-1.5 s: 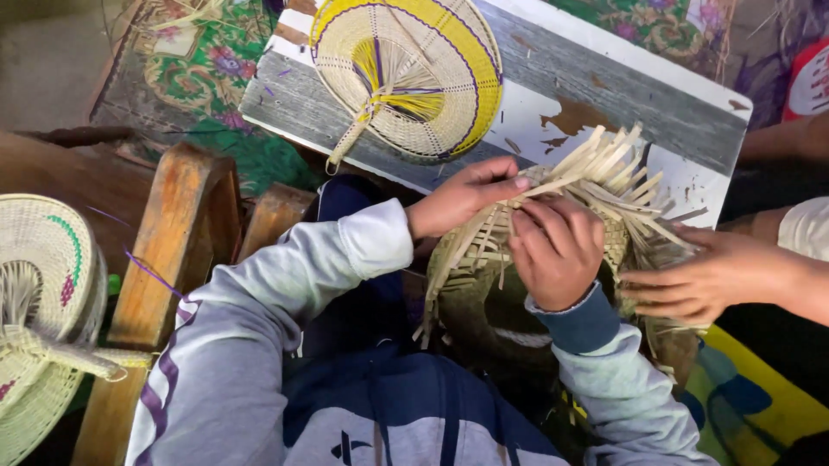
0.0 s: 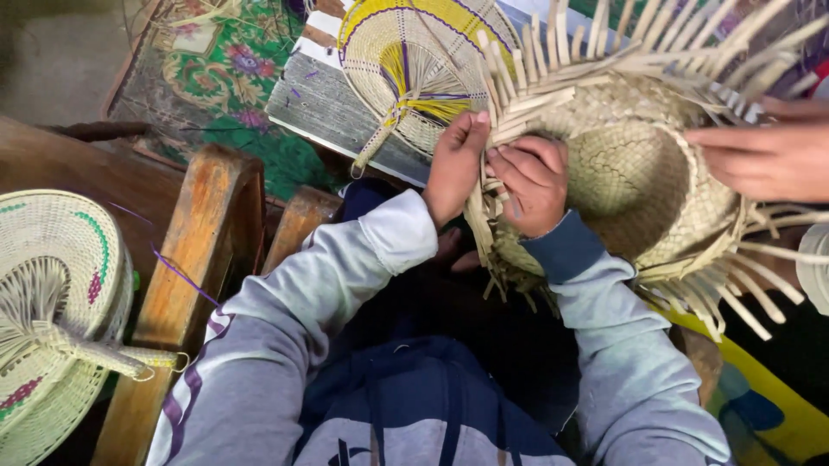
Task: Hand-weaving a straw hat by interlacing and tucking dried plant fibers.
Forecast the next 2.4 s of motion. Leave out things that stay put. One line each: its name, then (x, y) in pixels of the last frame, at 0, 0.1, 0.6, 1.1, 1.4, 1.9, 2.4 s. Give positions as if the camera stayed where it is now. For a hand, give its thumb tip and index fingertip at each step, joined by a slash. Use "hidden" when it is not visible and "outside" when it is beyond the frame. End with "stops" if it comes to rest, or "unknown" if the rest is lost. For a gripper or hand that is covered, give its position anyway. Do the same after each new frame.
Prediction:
unfinished woven straw hat: (619, 184) (619, 181) (616, 144) (604, 142) (601, 137) stops
left hand: (479, 112)/(488, 132) (481, 113)/(490, 135) (498, 95)/(503, 107) (489, 93)/(501, 93) (489, 94)/(500, 94) (493, 103)/(496, 111) (468, 99)/(493, 107)
right hand: (485, 171)/(487, 154) (487, 176)/(488, 158) (559, 96)/(549, 90) (556, 64)/(576, 61) (524, 67)/(531, 61) (520, 64)/(536, 89) (518, 67)/(519, 63)

